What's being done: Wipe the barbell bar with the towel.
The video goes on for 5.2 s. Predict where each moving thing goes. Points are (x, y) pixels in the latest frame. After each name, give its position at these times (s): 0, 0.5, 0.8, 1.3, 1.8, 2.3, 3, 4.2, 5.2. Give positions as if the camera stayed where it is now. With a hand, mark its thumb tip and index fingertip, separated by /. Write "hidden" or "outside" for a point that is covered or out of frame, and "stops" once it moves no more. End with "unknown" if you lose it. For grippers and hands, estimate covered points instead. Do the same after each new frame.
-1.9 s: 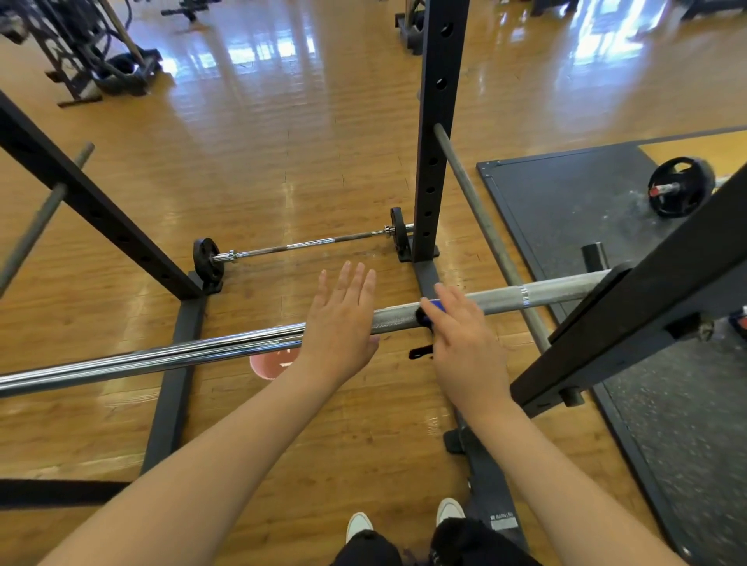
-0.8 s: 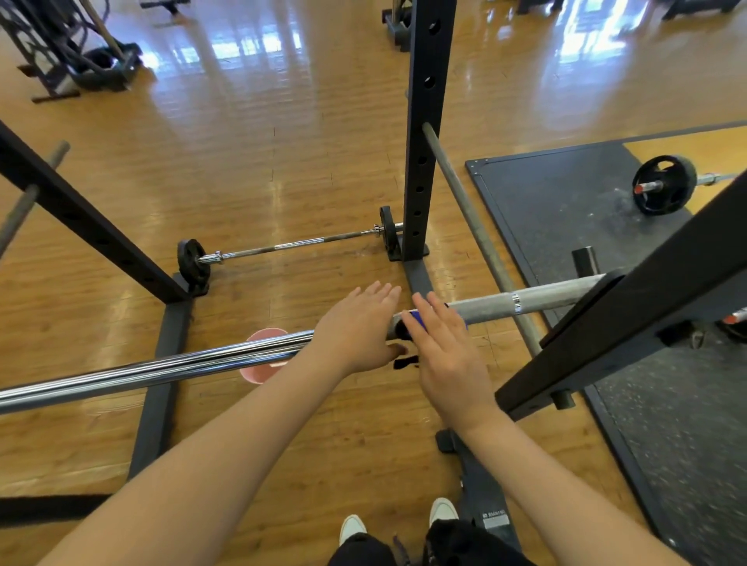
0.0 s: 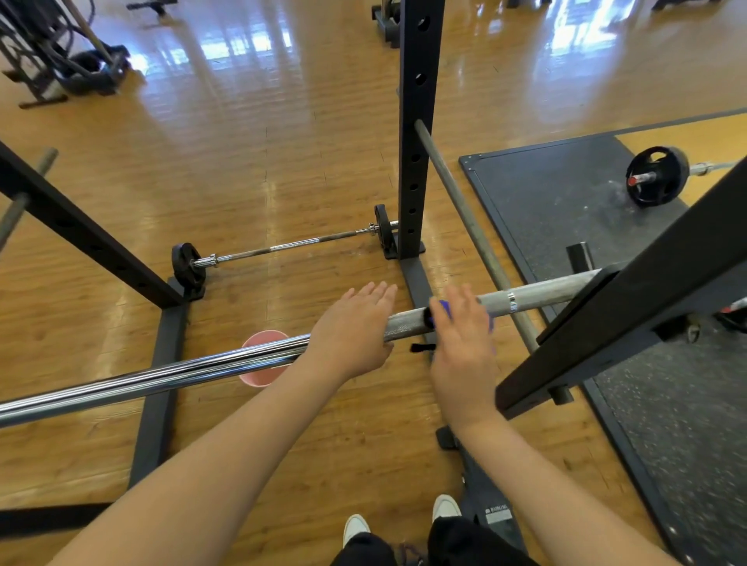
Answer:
blue and dark gray towel: (442, 315) (462, 306) (515, 293) (498, 291) (497, 291) (507, 295) (412, 318) (480, 305) (420, 324)
left hand: (396, 332)/(398, 268) (390, 314)/(415, 260) (376, 326)/(418, 267) (406, 326)/(414, 265) (411, 324)/(416, 263) (408, 323)/(416, 267) (385, 333)/(402, 313) (384, 333)/(391, 272) (316, 321)/(334, 285)
right hand: (445, 327)/(437, 298) (466, 324)/(458, 295) (520, 296)/(514, 271) (505, 299)/(497, 281) (505, 295)/(497, 281) (515, 300)/(506, 282) (428, 327)/(418, 301) (489, 310)/(480, 291) (433, 339)/(418, 314)

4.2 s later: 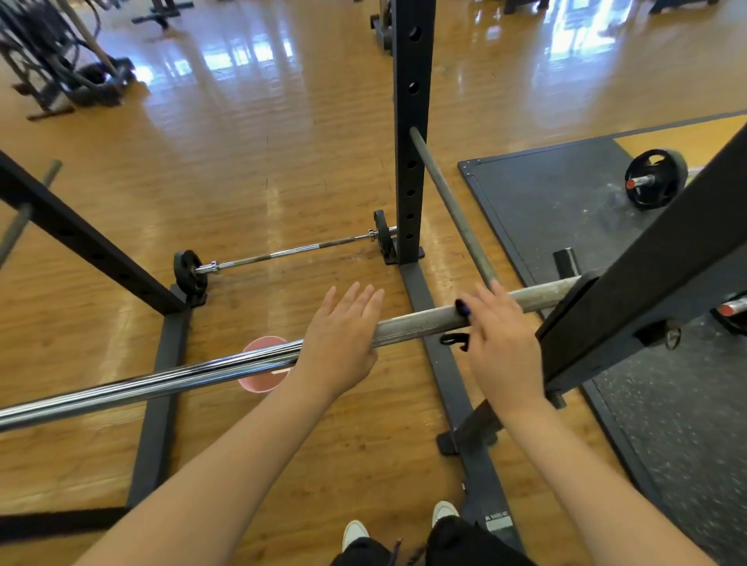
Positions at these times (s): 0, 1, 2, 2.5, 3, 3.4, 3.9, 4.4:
blue and dark gray towel: (466, 312) (407, 331) (474, 306) (462, 314) (447, 319) (356, 343) (367, 335) (387, 333)
left hand: (372, 340)/(378, 280) (305, 328)/(323, 292) (296, 360)/(310, 324) (302, 353)/(312, 323) (314, 378)/(318, 332) (308, 341)/(323, 330) (314, 345)/(330, 288) (321, 342)/(329, 283)
right hand: (473, 316)/(466, 297) (419, 345)/(405, 320) (481, 307)/(472, 294) (471, 317)/(464, 299) (455, 328)/(446, 306) (372, 353)/(359, 327) (385, 348)/(372, 320) (398, 342)/(390, 318)

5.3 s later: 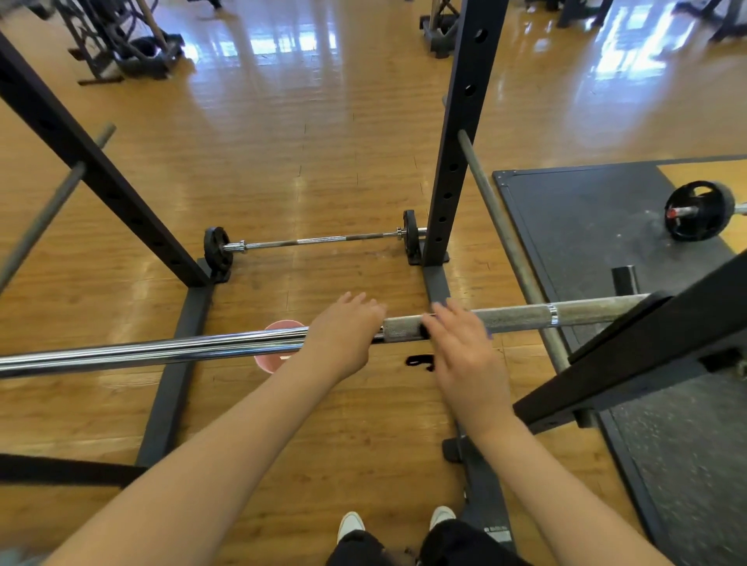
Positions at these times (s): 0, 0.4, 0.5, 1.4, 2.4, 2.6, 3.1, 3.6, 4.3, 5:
blue and dark gray towel: (430, 328) (419, 331) (466, 325) (581, 292) (597, 320) (595, 299) (614, 306) (635, 293) (620, 301) (678, 294)
left hand: (359, 326)/(391, 291) (366, 324)/(389, 297) (368, 328)/(390, 304) (570, 322)/(603, 265) (569, 345)/(638, 298) (575, 297)/(619, 283) (593, 299)/(645, 300) (609, 279)/(664, 286) (588, 292)/(637, 303) (656, 289)/(717, 297)
right hand: (440, 340)/(432, 314) (429, 339)/(415, 317) (473, 330)/(463, 311) (588, 281)/(598, 251) (571, 309)/(640, 290) (602, 331)/(640, 310) (584, 342)/(616, 323) (567, 339)/(594, 318) (550, 349)/(582, 311) (555, 351)/(578, 311)

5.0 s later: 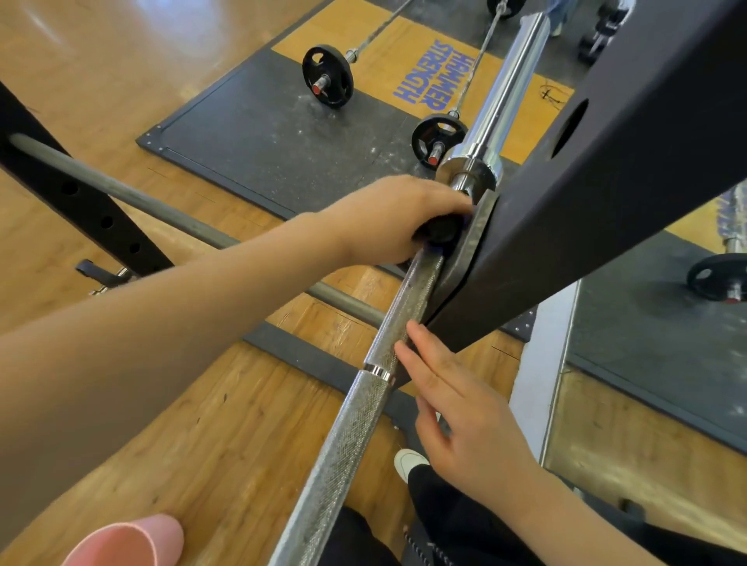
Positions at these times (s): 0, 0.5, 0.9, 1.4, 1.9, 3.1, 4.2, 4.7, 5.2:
blue and dark gray towel: (441, 229) (420, 275) (444, 225) (438, 246) (426, 229) (437, 238) (451, 222) (424, 249) (391, 327)
left hand: (424, 238)/(468, 210) (397, 277)/(420, 270) (407, 228)/(459, 205) (417, 260)/(441, 241) (411, 213)/(438, 209) (418, 246)/(459, 228) (428, 232)/(474, 213) (418, 276)/(461, 234) (388, 375)/(424, 298)
right hand: (416, 396)/(397, 334) (420, 392)/(399, 331) (418, 372)/(409, 312) (426, 373)/(410, 318) (425, 372)/(406, 319) (419, 379)/(405, 319) (429, 375)/(413, 317) (478, 354)/(436, 316) (459, 363)/(425, 312)

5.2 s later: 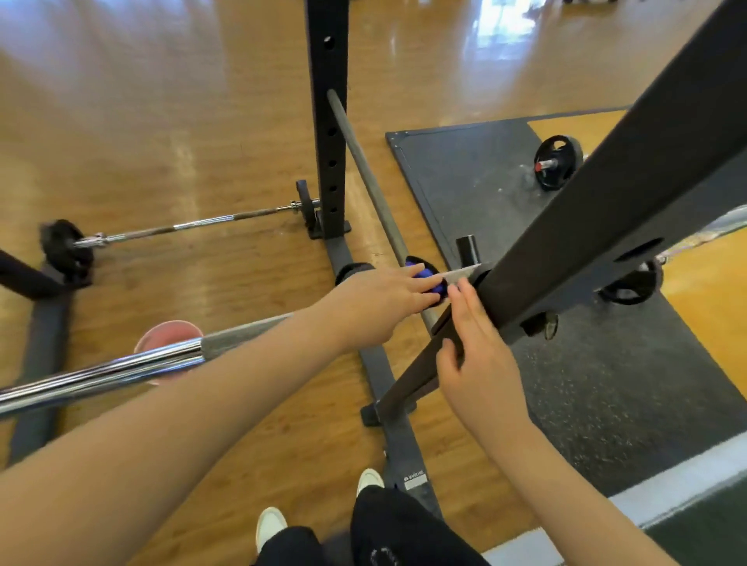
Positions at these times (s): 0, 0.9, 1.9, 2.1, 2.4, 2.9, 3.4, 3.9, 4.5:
blue and dark gray towel: (423, 280) (369, 300) (251, 325) (388, 289) (313, 303) (203, 328) (207, 330) (3, 389) outside
left hand: (398, 304)/(457, 282) (277, 358)/(252, 274) (158, 364)/(172, 316) (158, 374)/(172, 328) (159, 368)/(172, 325) (188, 344)/(180, 278) (16, 433)/outside outside outside
right hand: (444, 332)/(447, 281) (390, 311)/(370, 269) (257, 355)/(237, 318) (400, 319)/(385, 281) (317, 340)/(296, 302) (204, 368)/(189, 334) (207, 370)/(186, 335) (30, 419)/outside outside

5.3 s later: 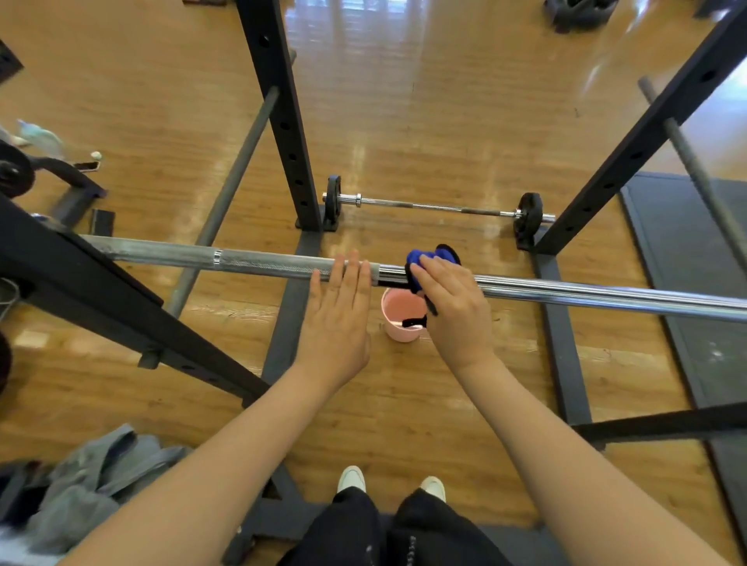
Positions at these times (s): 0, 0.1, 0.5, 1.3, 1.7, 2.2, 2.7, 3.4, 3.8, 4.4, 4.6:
blue and dark gray towel: (428, 267) (453, 270) (467, 279) (431, 344) (419, 355) (412, 345) (412, 347) (412, 346) (419, 350) (412, 343) (410, 346)
left hand: (353, 328)/(356, 258) (373, 321)/(381, 261) (417, 364)/(438, 296) (416, 372)/(422, 328) (406, 370)/(409, 337) (410, 345)/(414, 332) (407, 335)/(409, 336) (408, 332)/(405, 337) (402, 333)/(397, 336) (394, 333)/(390, 332) (396, 328)/(393, 327)
right hand: (424, 284)/(417, 263) (451, 288)/(444, 264) (471, 312)/(476, 263) (447, 376)/(439, 345) (426, 371)/(418, 349) (413, 342)/(412, 323) (420, 337)/(418, 334) (421, 339)/(416, 335) (427, 343)/(428, 337) (435, 334)/(436, 329) (435, 327)/(433, 334)

